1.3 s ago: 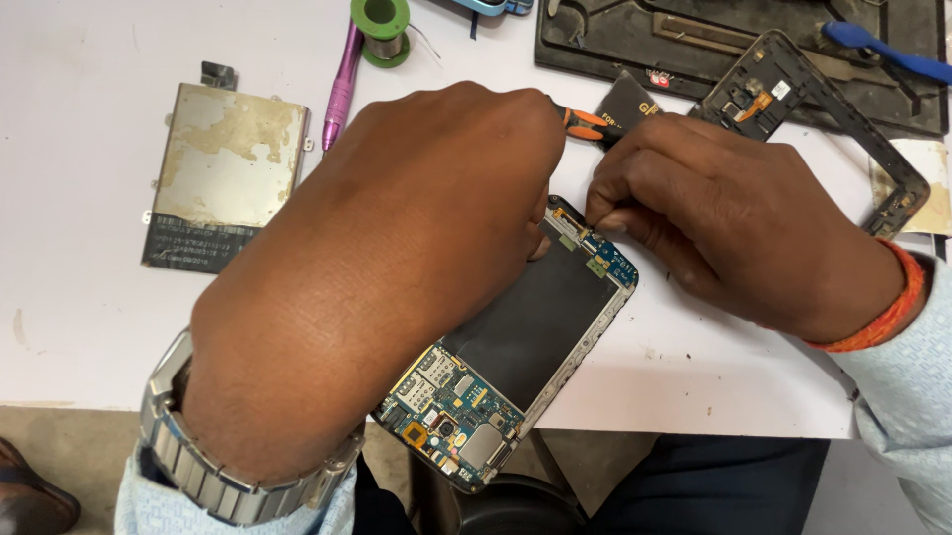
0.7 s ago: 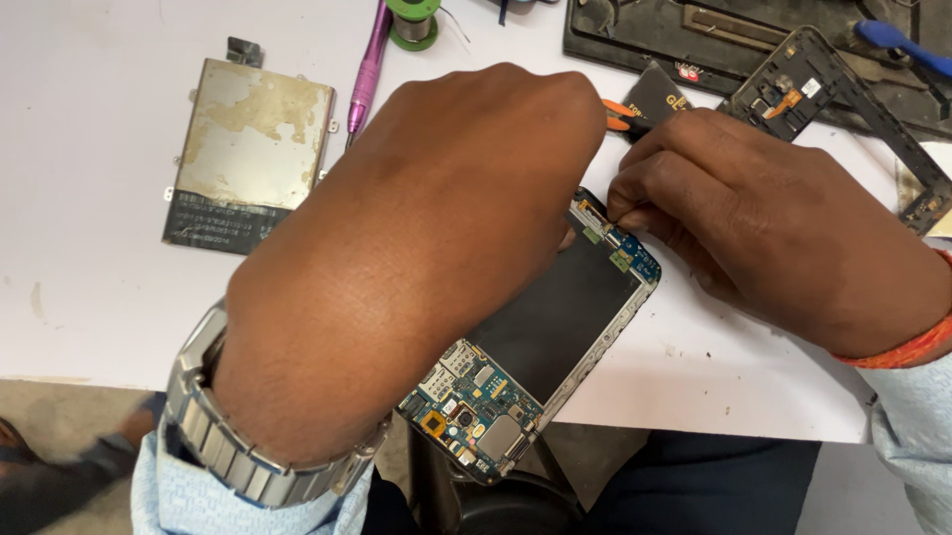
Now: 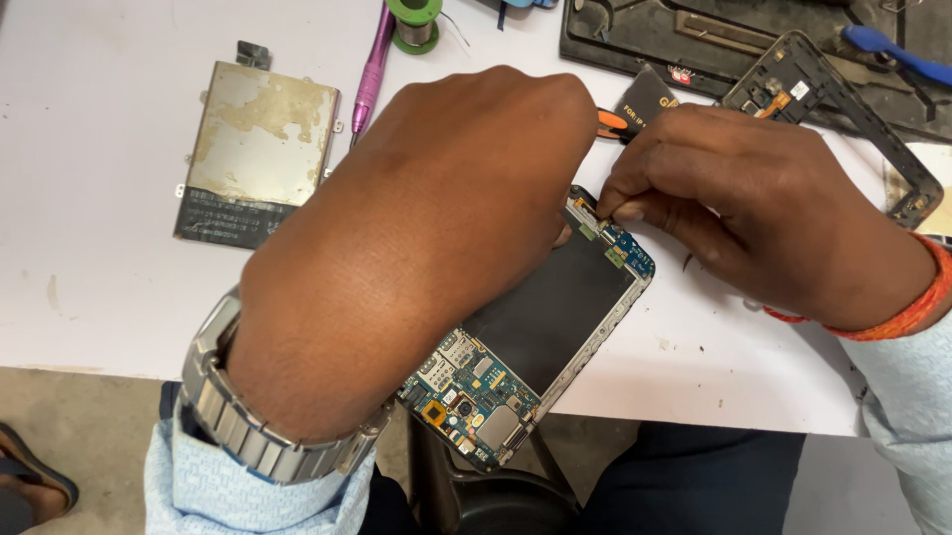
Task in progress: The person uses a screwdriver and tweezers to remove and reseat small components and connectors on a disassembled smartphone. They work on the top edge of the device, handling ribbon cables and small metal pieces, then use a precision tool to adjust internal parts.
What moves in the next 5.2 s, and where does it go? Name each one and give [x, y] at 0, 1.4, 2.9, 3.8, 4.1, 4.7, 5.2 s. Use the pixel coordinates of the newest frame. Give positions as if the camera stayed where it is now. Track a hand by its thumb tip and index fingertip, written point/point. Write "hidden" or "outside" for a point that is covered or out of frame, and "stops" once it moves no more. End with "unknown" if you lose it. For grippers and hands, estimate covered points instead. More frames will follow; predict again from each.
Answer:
tiny ribbon cable piece: [604, 221] [605, 222] [608, 215] [618, 205] [616, 206] [677, 160] [825, 127]
left hand: [548, 182]/[540, 158] [540, 195]/[528, 172] [542, 201]/[527, 175] [543, 190]/[535, 168] [546, 184]/[542, 161] [613, 171]/[573, 158] [830, 149]/[826, 128]
right hand: [624, 220]/[622, 198] [689, 234]/[628, 220] [653, 236]/[633, 210] [654, 222]/[639, 202] [639, 220]/[635, 199] [679, 167]/[704, 152] [845, 129]/[900, 100]

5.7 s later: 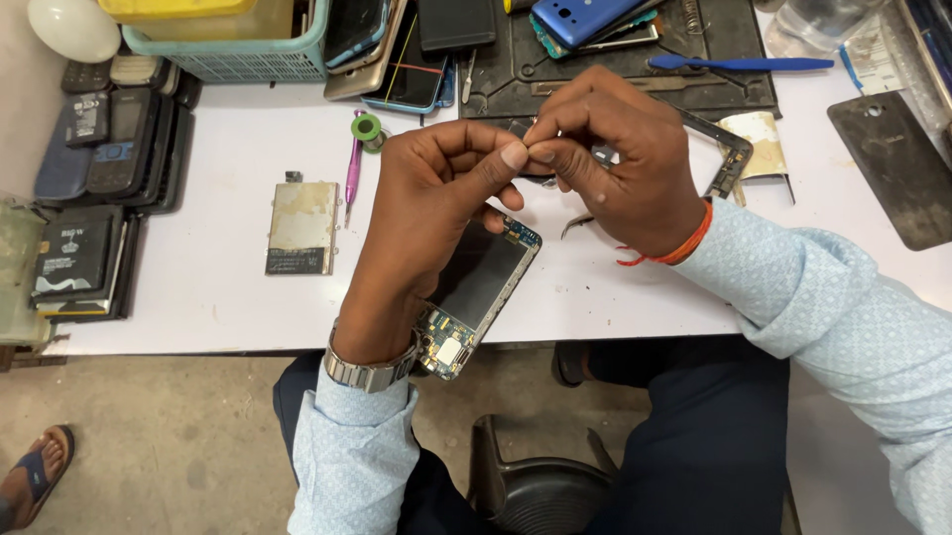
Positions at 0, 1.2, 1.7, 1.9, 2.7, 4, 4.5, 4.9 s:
tiny ribbon cable piece: [525, 147] [521, 159] [515, 163] [509, 200] [509, 212] hidden hidden [529, 213]
left hand: [516, 149]/[524, 152] [515, 165]/[514, 168] [498, 179]/[489, 179] [468, 210]/[445, 210] [426, 212]/[426, 213] [427, 212]/[412, 198] [416, 194]/[398, 194] [416, 200]/[413, 195]
right hand: [536, 151]/[540, 140] [532, 166]/[534, 155] [526, 171]/[528, 165] [521, 202]/[520, 194] [520, 210]/[515, 201] [564, 205]/[530, 201] [535, 211]/[536, 200] [537, 201]/[537, 192]

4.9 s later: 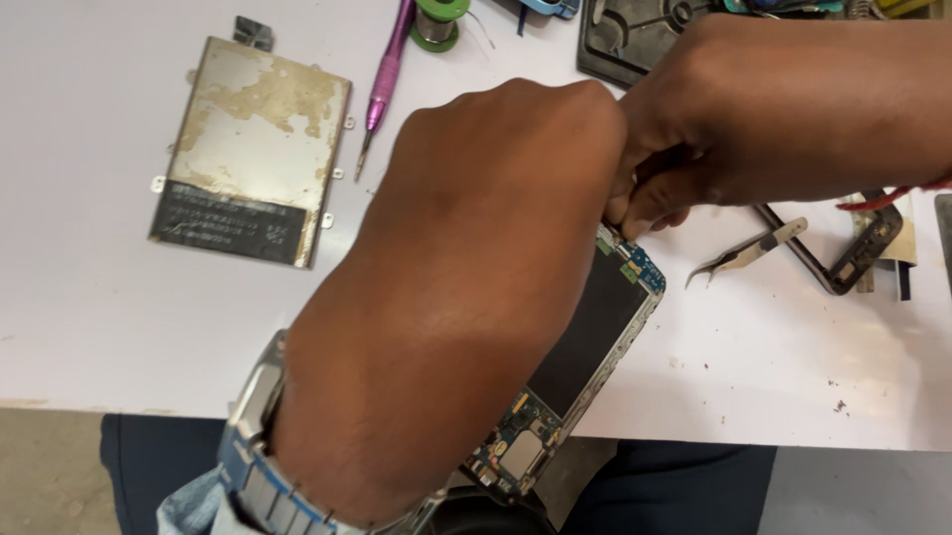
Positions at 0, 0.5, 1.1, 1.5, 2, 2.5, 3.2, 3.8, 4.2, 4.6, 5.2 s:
orange and black screwdriver: [662, 169] [662, 169] [662, 169] [916, 63] [797, 120] [805, 134] [790, 142] [793, 147] [790, 145] [795, 147] [796, 154]
left hand: [590, 198]/[585, 185] [578, 204]/[579, 194] [577, 231]/[537, 225] [593, 239]/[557, 234] [582, 240]/[550, 232] [581, 244]/[555, 236] [581, 244]/[553, 234] [579, 245]/[553, 234] [583, 245]/[553, 231] [584, 243]/[554, 232] [579, 240]/[546, 232]
right hand: [648, 223]/[637, 205] [695, 167]/[695, 170] [665, 210]/[684, 143] [885, 92]/[877, 65] [804, 115]/[781, 104] [792, 143]/[774, 110] [771, 159]/[754, 121] [778, 150]/[760, 120] [775, 153]/[757, 126] [775, 162]/[761, 127] [770, 162]/[764, 136]

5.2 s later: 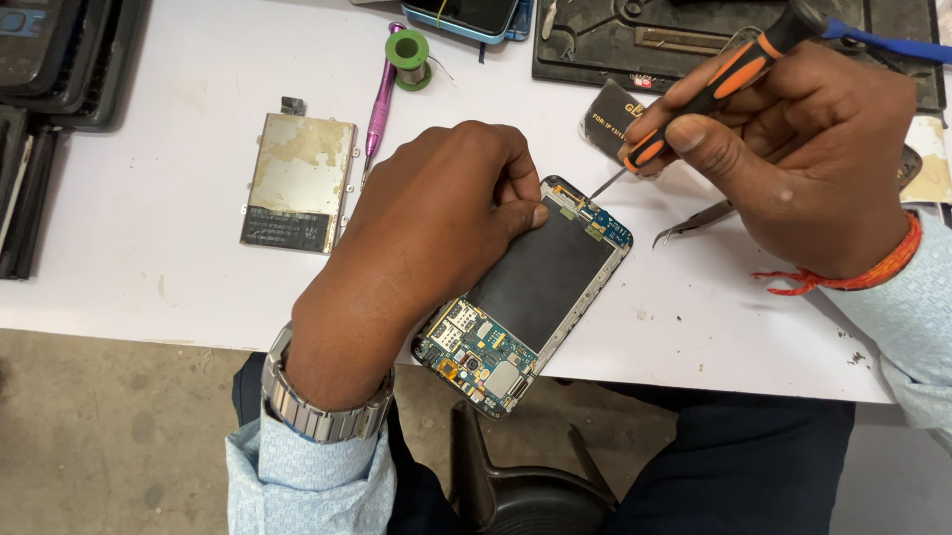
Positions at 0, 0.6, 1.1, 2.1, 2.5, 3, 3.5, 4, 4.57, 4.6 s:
orange and black screwdriver: [704, 104] [705, 101] [692, 106] [688, 107] stops
right hand: [679, 116]/[677, 94] [677, 114]/[678, 89] [664, 118]/[666, 96] [657, 120]/[657, 97] [659, 120]/[659, 97] [655, 124]/[657, 103] [655, 120]/[657, 102] [652, 121]/[650, 100] [660, 123]/[668, 118] [661, 124]/[667, 114]

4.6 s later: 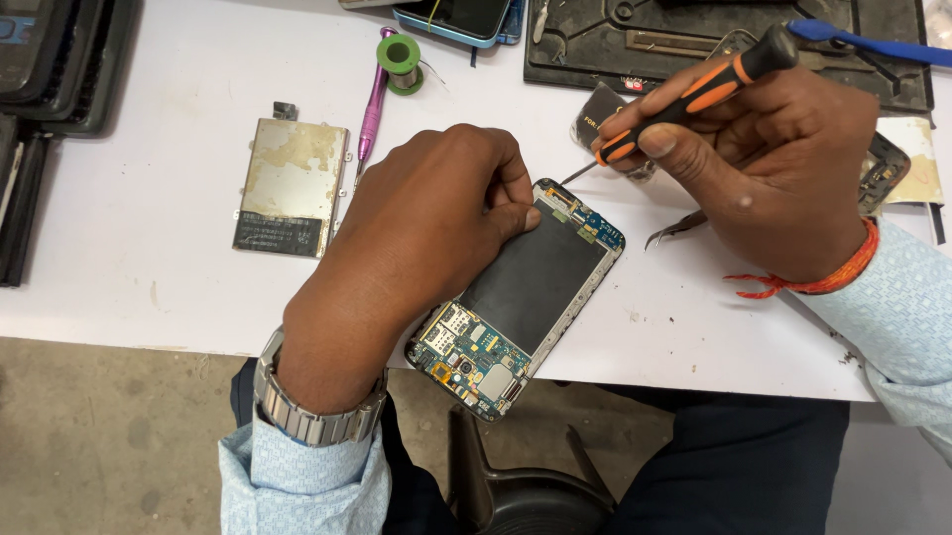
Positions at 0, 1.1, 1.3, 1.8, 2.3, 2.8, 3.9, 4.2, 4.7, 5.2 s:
orange and black screwdriver: [672, 113] [648, 140] [593, 129] stops
tiny ribbon cable piece: hidden hidden hidden [551, 182] [552, 182] hidden [589, 205] [584, 207] [587, 200] [599, 182]
left hand: [533, 213]/[507, 209] [538, 207]/[508, 203] [533, 210]/[504, 208] [534, 198]/[507, 193] [529, 193]/[507, 193] [526, 188]/[507, 192] [524, 197]/[512, 201] [525, 207]/[511, 203] [525, 204]/[508, 200] [523, 175]/[502, 183]
right hand: [651, 128]/[657, 117] [635, 143]/[642, 100] [590, 180]/[589, 157] [565, 187]/[571, 169] [559, 178]/[569, 165] [564, 189]/[576, 174] [613, 213]/[609, 202] [607, 212]/[599, 202] [608, 202]/[599, 196] [614, 182]/[607, 176]

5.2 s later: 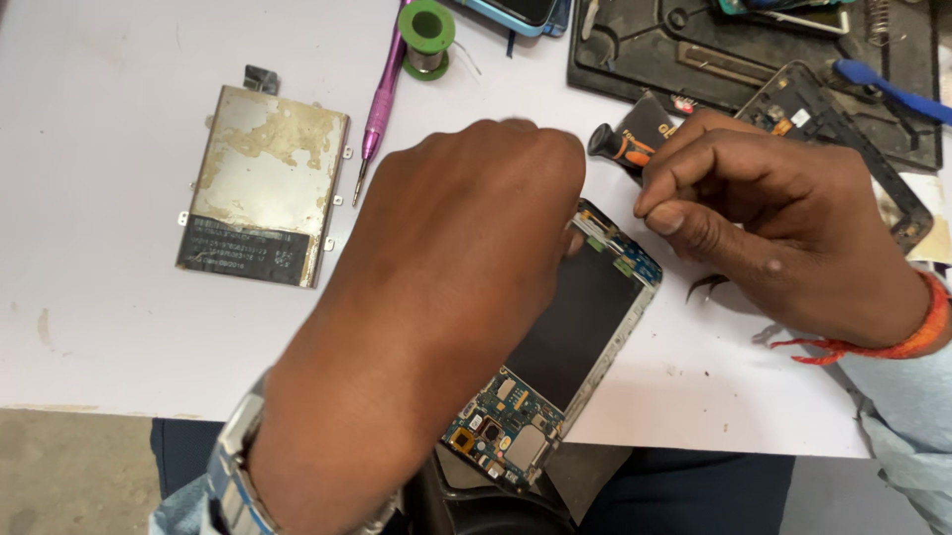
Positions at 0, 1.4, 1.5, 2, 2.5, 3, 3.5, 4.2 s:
tiny ribbon cable piece: [641, 217] [716, 167] [726, 166] [708, 203] [704, 190] [699, 190] [641, 199] [620, 227]
left hand: [572, 207]/[547, 214] [724, 174]/[728, 156] [738, 175]/[724, 156] [708, 211]/[693, 192] [717, 188]/[697, 179] [704, 191]/[694, 179] [637, 199]/[588, 163] [569, 324]/[536, 261]
right hand: [662, 221]/[650, 211] [730, 164]/[743, 144] [729, 173]/[737, 152] [709, 204]/[729, 190] [715, 201]/[722, 179] [703, 212]/[722, 173] [656, 215]/[654, 189] [642, 239]/[636, 218]

